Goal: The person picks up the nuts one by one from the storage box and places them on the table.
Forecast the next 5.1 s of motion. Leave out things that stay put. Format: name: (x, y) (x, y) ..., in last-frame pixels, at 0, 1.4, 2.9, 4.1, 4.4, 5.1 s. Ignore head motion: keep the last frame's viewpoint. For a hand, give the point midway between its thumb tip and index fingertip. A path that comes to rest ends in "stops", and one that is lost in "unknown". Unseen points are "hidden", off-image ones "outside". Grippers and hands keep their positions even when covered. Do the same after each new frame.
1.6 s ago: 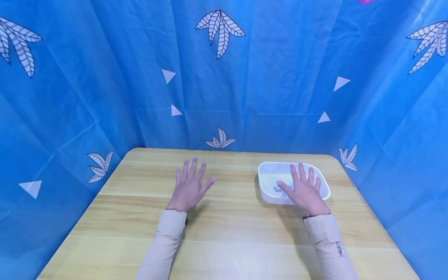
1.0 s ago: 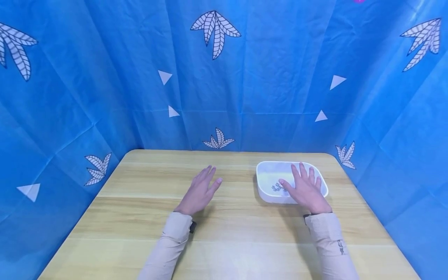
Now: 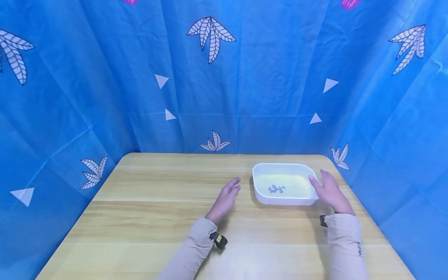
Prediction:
white plastic storage box: (286, 184) (285, 184) (264, 187) stops
left hand: (236, 182) (247, 187) (224, 191) (226, 188) (224, 190) (223, 190)
right hand: (315, 173) (313, 184) (291, 187) (294, 186) (301, 175) (293, 178)

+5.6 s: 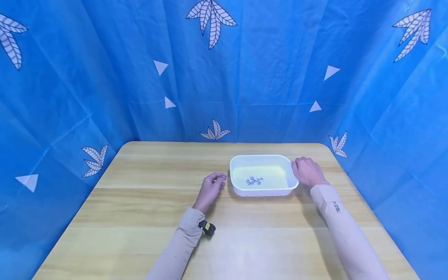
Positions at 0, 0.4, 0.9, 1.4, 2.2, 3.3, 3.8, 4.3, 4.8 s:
left hand: (222, 177) (208, 172) (220, 162) (236, 165) (246, 173) (245, 179) (245, 180) (249, 183) (249, 183)

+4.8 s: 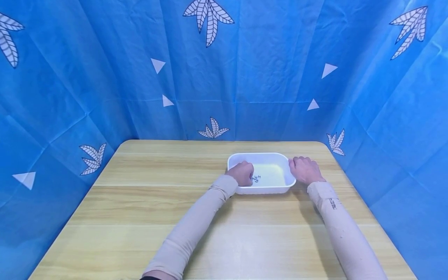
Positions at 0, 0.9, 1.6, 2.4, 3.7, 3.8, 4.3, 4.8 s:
small metal nut: hidden (256, 170) (254, 169) (241, 164) (207, 161) (205, 162) (197, 166) (195, 172)
left hand: (247, 182) (253, 172) (250, 171) (239, 165) (205, 162) (203, 163) (193, 166) (191, 173)

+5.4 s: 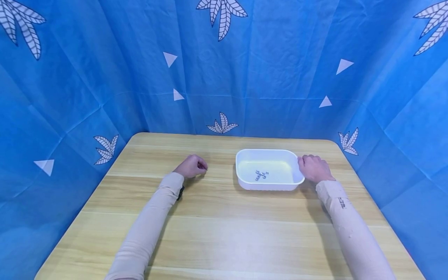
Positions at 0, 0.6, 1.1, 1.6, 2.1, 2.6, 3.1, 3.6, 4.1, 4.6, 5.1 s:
left hand: (203, 171) (203, 172) (205, 172) (206, 172) (203, 172) (203, 164) (210, 156) (219, 154) (229, 156) (243, 162) (249, 167)

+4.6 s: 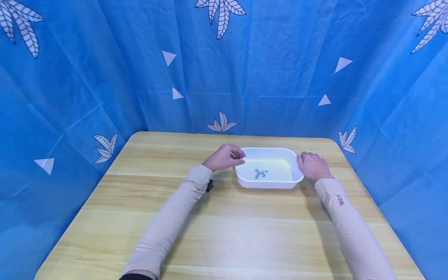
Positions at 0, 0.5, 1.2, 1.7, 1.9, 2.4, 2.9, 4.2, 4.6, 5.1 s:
left hand: (242, 160) (248, 165) (251, 169) (254, 172) (254, 173) (254, 176) (252, 177) (256, 175) (258, 175) (255, 178)

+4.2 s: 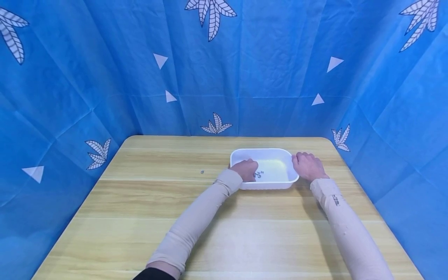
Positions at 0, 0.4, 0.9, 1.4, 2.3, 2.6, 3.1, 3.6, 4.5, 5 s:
small metal nut: hidden hidden hidden hidden (257, 172) (255, 170) (251, 167) (247, 165) (235, 163) (224, 163)
left hand: (252, 176) (253, 176) (251, 179) (255, 177) (254, 173) (252, 172) (248, 169) (243, 168) (232, 164) (221, 164)

